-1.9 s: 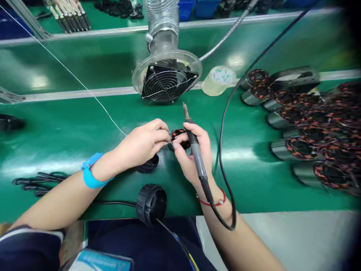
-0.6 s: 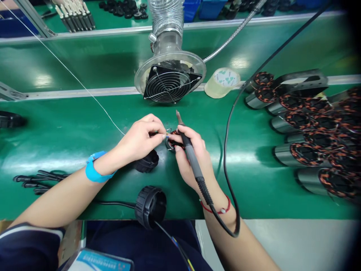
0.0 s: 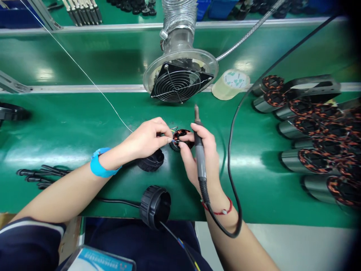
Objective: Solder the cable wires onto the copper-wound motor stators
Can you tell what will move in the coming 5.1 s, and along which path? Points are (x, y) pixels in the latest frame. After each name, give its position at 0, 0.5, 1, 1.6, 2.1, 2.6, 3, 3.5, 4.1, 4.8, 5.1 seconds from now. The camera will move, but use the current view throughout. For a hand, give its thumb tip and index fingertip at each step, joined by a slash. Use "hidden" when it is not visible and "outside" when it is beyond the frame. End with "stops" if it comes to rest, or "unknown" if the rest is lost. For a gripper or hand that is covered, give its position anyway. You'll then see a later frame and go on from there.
soldering iron: (200, 157) (232, 200) (226, 198) (229, 196) (234, 179) (192, 150) (190, 147) (190, 152) (192, 150) (177, 152) (185, 149)
copper-wound motor stator: (182, 140) (184, 140) (184, 140) (184, 140) (184, 140) (180, 138) (178, 143) (176, 145) (174, 146) (168, 145) (171, 144)
black cable with round cap: (151, 160) (152, 161) (153, 161) (153, 161) (152, 161) (151, 161) (145, 152) (147, 150) (150, 143) (145, 148) (146, 151)
left hand: (170, 138)/(170, 143) (171, 138)/(173, 144) (170, 138)/(173, 143) (171, 137)/(174, 143) (172, 137)/(173, 142) (170, 136)/(171, 141) (163, 133)/(157, 138) (166, 132)/(158, 140) (169, 134)/(162, 138) (164, 142)/(155, 142) (171, 137)/(159, 142)
right hand: (183, 143)/(191, 125) (202, 177)/(211, 170) (195, 176)/(205, 169) (201, 176)/(210, 164) (203, 157)/(208, 138) (181, 144)/(179, 128) (175, 145)/(178, 126) (175, 148)/(179, 129) (180, 143)/(181, 126) (170, 150)/(166, 133) (170, 147)/(178, 127)

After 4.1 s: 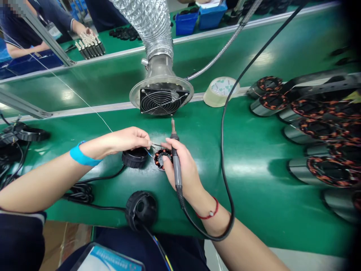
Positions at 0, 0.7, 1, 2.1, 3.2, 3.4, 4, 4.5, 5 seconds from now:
soldering iron: (177, 163) (163, 165) (169, 162) (233, 187) (350, 179) (295, 165) (176, 170) (176, 166) (176, 166)
copper-wound motor stator: (163, 159) (159, 157) (162, 156) (120, 108) stops
copper-wound motor stator: hidden hidden hidden hidden (314, 166) (271, 155) (163, 163) stops
black cable with round cap: (135, 158) (133, 162) (134, 165) (117, 131) stops
left hand: (155, 148)/(149, 152) (151, 156)/(144, 156) (156, 151)/(148, 156) (95, 104)/(98, 105) (153, 159)/(151, 162) (154, 162)/(150, 166) (151, 160)/(146, 166) (157, 156)/(151, 159) (159, 153)/(156, 160)
right hand: (166, 157)/(165, 141) (158, 163)/(152, 148) (157, 160)/(160, 142) (206, 171)/(203, 154) (328, 169)/(333, 158) (275, 156)/(278, 145) (169, 175)/(163, 152) (159, 171)/(162, 151) (159, 170)/(165, 149)

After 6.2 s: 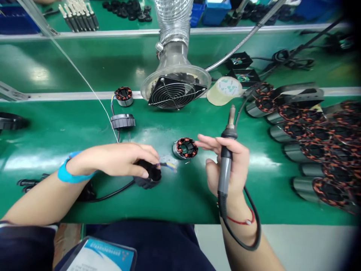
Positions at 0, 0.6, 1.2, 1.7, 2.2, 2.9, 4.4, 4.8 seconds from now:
soldering iron: (226, 162) (198, 174) (208, 174) (209, 175) (239, 175) (234, 183) (237, 180) (206, 156)
black cable with round cap: (147, 173) (145, 178) (147, 182) (148, 184) (148, 172) (150, 176) stops
left hand: (150, 174)/(160, 174) (160, 170)/(165, 169) (172, 171)/(166, 171) (175, 167)/(164, 178) (171, 148)/(169, 151) (172, 148)/(169, 151) (173, 147)/(171, 149) (172, 145)/(171, 148)
right hand: (205, 158)/(215, 143) (173, 165)/(185, 147) (179, 166)/(194, 149) (180, 168)/(197, 149) (211, 160)/(215, 142) (212, 171)/(213, 164) (209, 168)/(219, 153) (185, 149)/(191, 128)

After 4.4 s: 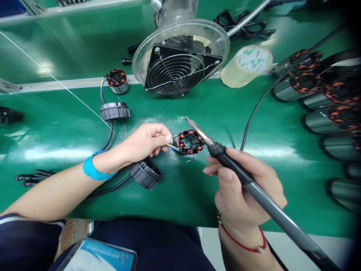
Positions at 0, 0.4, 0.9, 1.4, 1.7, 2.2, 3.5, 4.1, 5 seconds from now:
soldering iron: (254, 188) (211, 154) (207, 153) (203, 158) (206, 158) (207, 159) (233, 210) (224, 206) (227, 183)
copper-wound motor stator: (189, 143) (189, 143) (188, 142) (186, 142) (185, 142) (186, 143) (181, 140) stops
left hand: (172, 140)/(170, 143) (170, 139)/(169, 142) (171, 139)/(168, 143) (168, 139)/(170, 146) (171, 144)/(174, 152) (169, 146)/(167, 152) (165, 140)/(165, 146) stops
right hand: (215, 168)/(230, 150) (186, 144)/(192, 117) (183, 149)/(194, 124) (177, 150)/(191, 126) (178, 149)/(195, 126) (177, 148)/(192, 127) (196, 182)/(212, 179) (191, 181)/(203, 176) (198, 155)/(198, 136)

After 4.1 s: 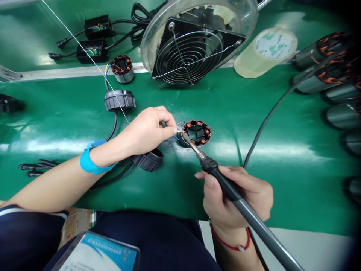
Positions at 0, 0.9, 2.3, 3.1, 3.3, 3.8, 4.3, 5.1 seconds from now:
soldering iron: (238, 201) (245, 176) (215, 158) (244, 188) (243, 211) (242, 207) (246, 209) (257, 170)
left hand: (171, 129)/(172, 137) (173, 128)/(172, 135) (173, 136)/(176, 144) (173, 133)/(175, 140) (172, 132)/(175, 140) (172, 132)/(175, 140) (172, 131)/(175, 139) (175, 130)/(177, 136)
right hand: (200, 174)/(215, 169) (210, 146)/(214, 124) (187, 143)/(200, 119) (209, 161)/(222, 141) (205, 177)/(218, 169) (202, 178)/(214, 171) (205, 180)/(218, 170) (211, 143)/(213, 126)

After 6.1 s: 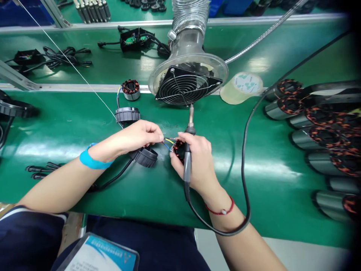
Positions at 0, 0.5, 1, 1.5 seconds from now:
soldering iron: (188, 154) (193, 157) (197, 159) (192, 159)
left hand: (166, 140)/(160, 144) (172, 142)/(166, 145) (171, 148)/(163, 147) (175, 146)/(169, 152)
right hand: (173, 153)/(176, 135) (173, 156)/(180, 135) (180, 156)/(185, 135) (176, 156)/(179, 138)

